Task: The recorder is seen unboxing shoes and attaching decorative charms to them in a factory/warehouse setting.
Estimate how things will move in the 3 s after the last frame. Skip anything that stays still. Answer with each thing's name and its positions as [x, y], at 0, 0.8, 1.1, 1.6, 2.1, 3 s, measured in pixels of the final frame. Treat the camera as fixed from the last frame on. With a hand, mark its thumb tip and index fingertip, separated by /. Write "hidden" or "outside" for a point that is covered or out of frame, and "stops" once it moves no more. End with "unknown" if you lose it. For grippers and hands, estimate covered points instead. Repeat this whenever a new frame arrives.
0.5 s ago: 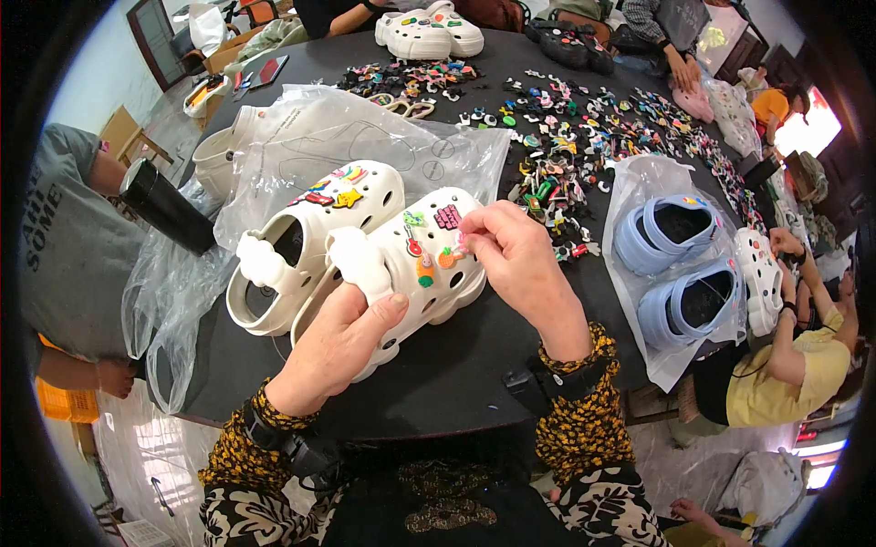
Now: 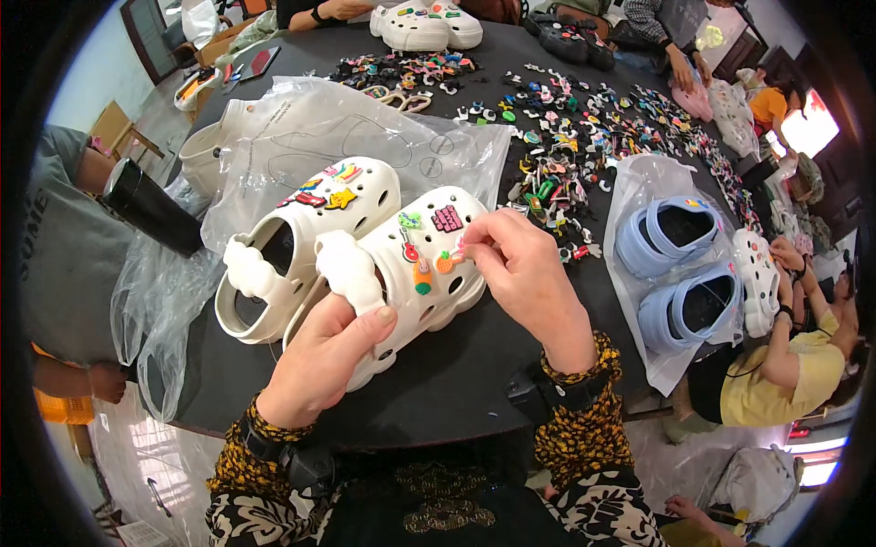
right hand: [475, 247]/[474, 239] [482, 244]/[481, 234] [479, 248]/[479, 242] [478, 277]/[473, 255] [468, 286]/[466, 264] [484, 254]/[469, 241]

